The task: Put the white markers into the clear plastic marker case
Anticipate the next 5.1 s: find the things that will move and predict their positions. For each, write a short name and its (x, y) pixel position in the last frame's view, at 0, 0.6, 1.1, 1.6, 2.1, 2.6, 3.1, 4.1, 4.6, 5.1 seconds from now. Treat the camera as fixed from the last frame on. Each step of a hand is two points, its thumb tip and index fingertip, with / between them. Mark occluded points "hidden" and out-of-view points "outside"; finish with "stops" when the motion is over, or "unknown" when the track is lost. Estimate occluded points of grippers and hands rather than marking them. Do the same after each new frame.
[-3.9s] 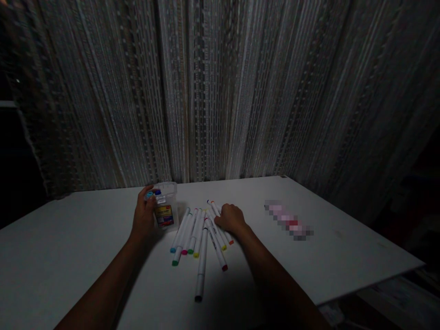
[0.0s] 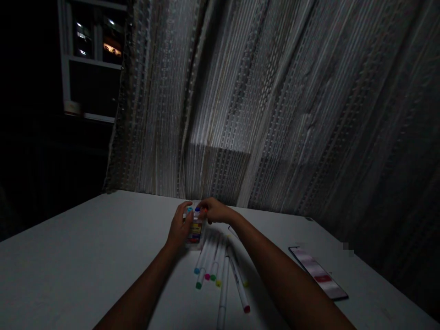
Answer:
white marker with purple caps: (234, 236) (239, 238) (239, 239) (239, 239) (251, 213) (210, 200) (202, 208) (201, 211) (205, 214) (209, 212)
right hand: (199, 218)/(194, 215) (248, 234)/(246, 234) (246, 248)/(248, 249) (246, 250)/(247, 250) (256, 215)/(254, 216) (208, 194)/(211, 197) (199, 201)/(202, 208) (199, 208)/(200, 215) (206, 208)/(201, 213) (211, 197)/(206, 198)

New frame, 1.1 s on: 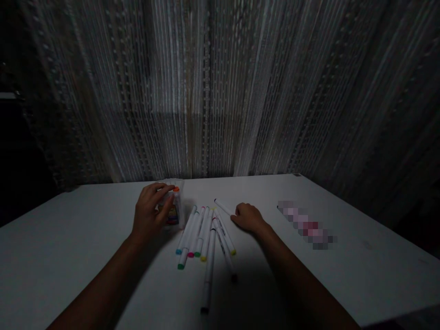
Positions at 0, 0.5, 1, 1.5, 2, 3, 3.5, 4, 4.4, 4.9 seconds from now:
clear plastic marker case: (173, 208) (173, 209) (171, 207) (167, 211) (168, 209) (166, 213) (166, 214) (168, 212) stops
white marker with purple caps: (225, 209) (224, 209) (227, 181) (166, 176) (160, 187) (154, 193) stops
left hand: (172, 196)/(175, 187) (171, 196)/(174, 187) (171, 196)/(170, 187) (170, 196)/(171, 187) (171, 195)/(161, 182) (168, 193)/(168, 186) stops
right hand: (233, 216)/(237, 216) (233, 218)/(236, 217) (237, 181)/(236, 183) (172, 169)/(177, 172) (165, 179)/(172, 186) (168, 187)/(171, 194) (176, 186)/(171, 192) (180, 171)/(174, 174) (218, 199)/(215, 200) (221, 222)/(225, 220)

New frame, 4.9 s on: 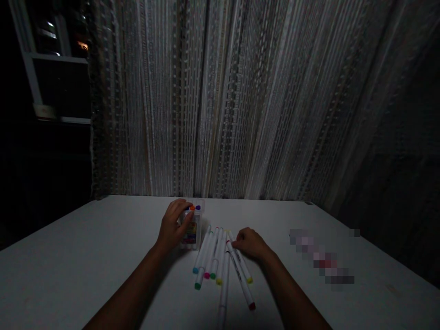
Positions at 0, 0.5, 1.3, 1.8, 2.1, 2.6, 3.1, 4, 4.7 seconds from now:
white marker with yellow caps: (241, 259) (245, 261) (245, 261) (244, 260) (240, 258) (237, 235) (212, 189) (187, 188) hidden
left hand: (191, 212)/(193, 206) (191, 212)/(193, 206) (190, 220)/(193, 216) (189, 218)/(192, 214) (189, 214)/(191, 208) (189, 213)/(190, 204) (188, 212)/(185, 198) (190, 213)/(186, 198) (190, 213)/(183, 196)
right hand: (234, 244)/(237, 243) (235, 247)/(238, 245) (235, 245)/(238, 246) (234, 245)/(239, 247) (235, 245)/(241, 249) (234, 232)/(233, 231) (218, 198)/(214, 196) (197, 185)/(199, 184) (181, 194)/(184, 200)

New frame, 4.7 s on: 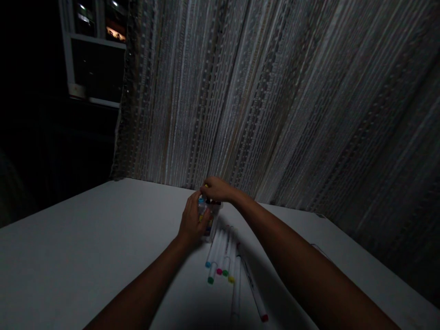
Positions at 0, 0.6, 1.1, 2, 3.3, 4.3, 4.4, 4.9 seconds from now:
white marker with dark red caps: (252, 284) (252, 284) (252, 284) (249, 276) (250, 257) (247, 227) (247, 225) (245, 222)
right hand: (201, 189)/(203, 195) (202, 197)/(202, 203) (228, 191)/(222, 189) (240, 244)/(243, 244) (242, 238)/(244, 240) (246, 235)/(244, 222) (246, 233)/(244, 220) (244, 227)/(241, 222)

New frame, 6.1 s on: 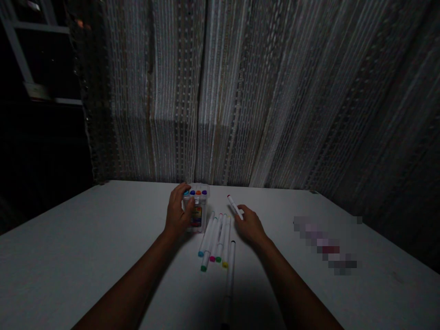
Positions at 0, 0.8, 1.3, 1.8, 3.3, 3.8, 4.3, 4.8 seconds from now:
white marker with dark red caps: (236, 208) (236, 208) (236, 207) (237, 207) (235, 208) (235, 209) (238, 192) (208, 183)
right hand: (237, 215)/(234, 208) (237, 216)/(234, 210) (237, 216)/(234, 209) (237, 216)/(235, 209) (237, 217)/(234, 209) (236, 217)/(233, 209) (239, 198)/(235, 192) (208, 179)/(211, 180)

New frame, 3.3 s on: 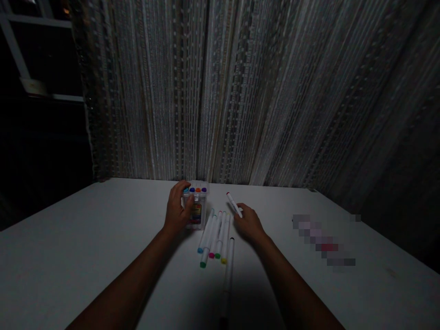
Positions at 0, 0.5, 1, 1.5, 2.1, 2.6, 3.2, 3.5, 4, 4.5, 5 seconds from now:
white marker with dark red caps: (235, 205) (235, 206) (238, 189) (207, 180) hidden hidden (206, 188) (206, 188) (206, 188) (206, 188) hidden
white marker with black caps: (229, 275) (229, 275) (229, 275) (229, 275) (229, 275) (229, 275) (229, 275) (231, 278) (240, 262) (236, 198) (199, 183)
right hand: (236, 214)/(233, 207) (235, 214)/(233, 207) (238, 195)/(235, 190) (208, 176)/(211, 177) (189, 186)/(192, 187) (191, 192)/(191, 184) (237, 215)/(236, 218) (231, 241)/(233, 239) (231, 235)/(235, 229) (228, 195)/(222, 194) (201, 191)/(198, 194)

